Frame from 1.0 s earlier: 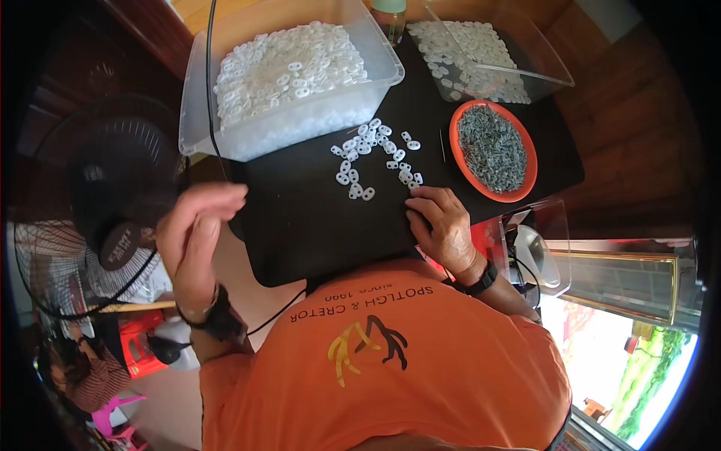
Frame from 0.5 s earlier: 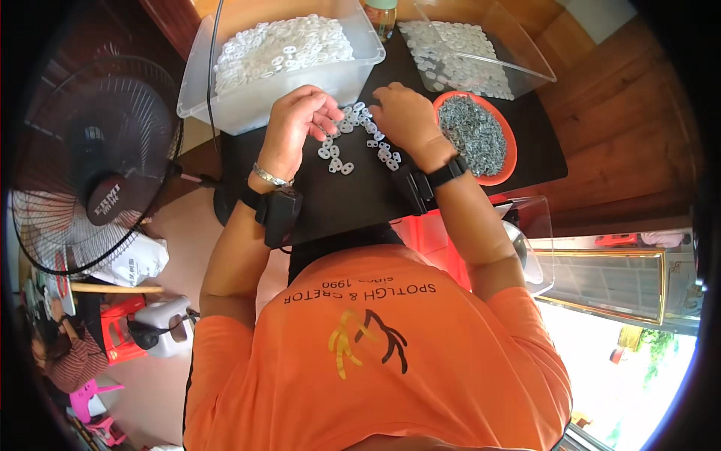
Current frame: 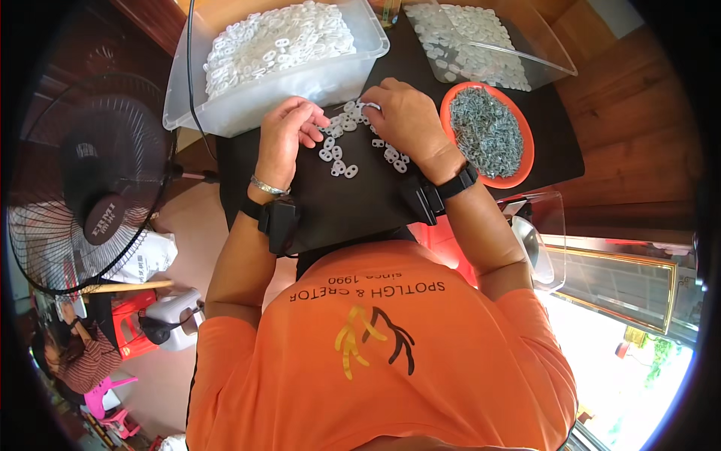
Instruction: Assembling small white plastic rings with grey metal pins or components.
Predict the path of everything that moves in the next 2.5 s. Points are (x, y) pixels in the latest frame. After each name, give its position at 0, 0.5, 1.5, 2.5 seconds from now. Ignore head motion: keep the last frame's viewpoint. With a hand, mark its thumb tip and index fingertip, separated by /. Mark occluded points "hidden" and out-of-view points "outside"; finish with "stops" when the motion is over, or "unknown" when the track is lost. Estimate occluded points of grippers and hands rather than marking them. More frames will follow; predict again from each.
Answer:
left hand: (306, 103)/(319, 114) (312, 105)/(324, 116) (326, 101)/(335, 112) (311, 101)/(321, 111)

